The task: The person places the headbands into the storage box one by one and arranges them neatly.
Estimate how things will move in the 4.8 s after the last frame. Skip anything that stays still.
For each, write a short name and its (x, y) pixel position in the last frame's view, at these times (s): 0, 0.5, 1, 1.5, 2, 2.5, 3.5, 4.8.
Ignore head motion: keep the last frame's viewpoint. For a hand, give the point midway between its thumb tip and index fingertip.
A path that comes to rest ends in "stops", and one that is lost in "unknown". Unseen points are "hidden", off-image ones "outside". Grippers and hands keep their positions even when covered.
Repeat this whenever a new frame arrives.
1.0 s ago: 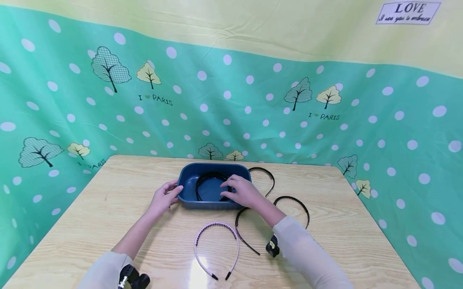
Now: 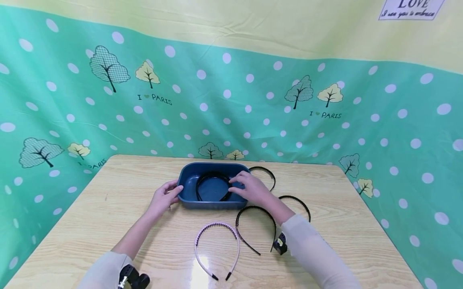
black toothed headband: (291, 197) (291, 197) (291, 197) (291, 197) (291, 197) (288, 197) (289, 194) (287, 188)
right hand: (226, 188) (236, 185) (249, 184) (261, 189) (274, 193) (284, 197) (284, 198) (288, 194)

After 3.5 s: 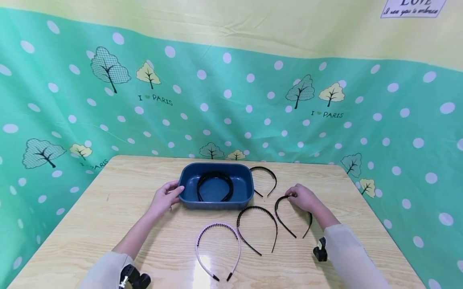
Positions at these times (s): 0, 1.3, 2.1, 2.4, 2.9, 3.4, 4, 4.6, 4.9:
black toothed headband: (288, 196) (286, 190) (283, 184) (281, 181) (279, 176) (274, 169) (268, 166) (263, 165) (261, 165)
right hand: (286, 198) (290, 195) (290, 190) (289, 187) (289, 181) (284, 175) (281, 172) (277, 170) (276, 169)

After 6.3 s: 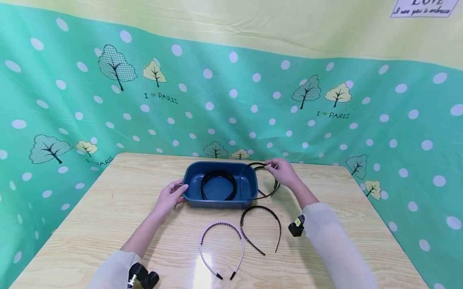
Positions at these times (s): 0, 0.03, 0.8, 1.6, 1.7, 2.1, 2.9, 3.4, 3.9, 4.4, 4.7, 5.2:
black toothed headband: (258, 163) (258, 163) (251, 160) (243, 158) (242, 158) (237, 159) (228, 161) (223, 163) (221, 165) stops
right hand: (263, 166) (262, 166) (256, 164) (248, 161) (247, 161) (242, 162) (232, 164) (227, 166) (225, 168) stops

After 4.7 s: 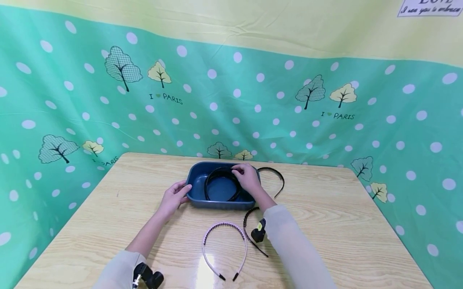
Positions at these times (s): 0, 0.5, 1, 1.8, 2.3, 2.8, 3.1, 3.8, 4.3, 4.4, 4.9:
right hand: (229, 170) (229, 172) (229, 173) (229, 174) (228, 173) (229, 169) (232, 165) (240, 159) (252, 159) (255, 159) (268, 162)

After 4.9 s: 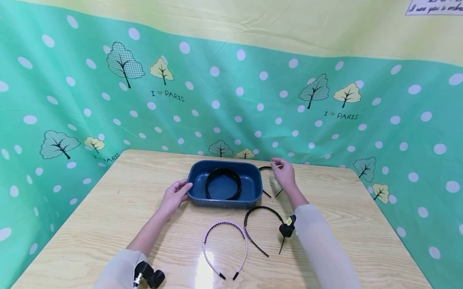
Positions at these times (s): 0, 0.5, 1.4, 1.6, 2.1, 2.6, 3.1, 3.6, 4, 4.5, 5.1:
black toothed headband: (268, 167) (268, 167) (268, 167) (268, 167) (271, 167) (271, 167) (271, 167) (273, 165) (274, 165) (277, 162) (280, 160)
right hand: (270, 162) (281, 167) (283, 177) (282, 178) (283, 179) (282, 178) (283, 177) (286, 176) (286, 176) (291, 173) (295, 171)

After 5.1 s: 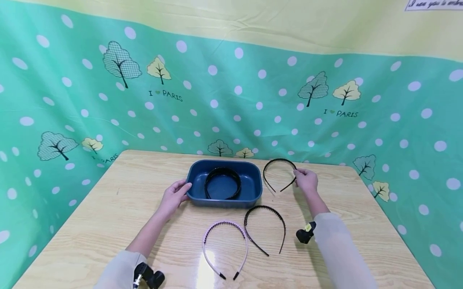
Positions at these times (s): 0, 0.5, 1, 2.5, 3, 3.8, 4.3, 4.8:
black toothed headband: (279, 159) (279, 157) (280, 155) (273, 147) (275, 141) (264, 143) (254, 147) (247, 149)
right hand: (295, 170) (295, 169) (295, 167) (289, 160) (290, 156) (278, 158) (267, 162) (260, 164)

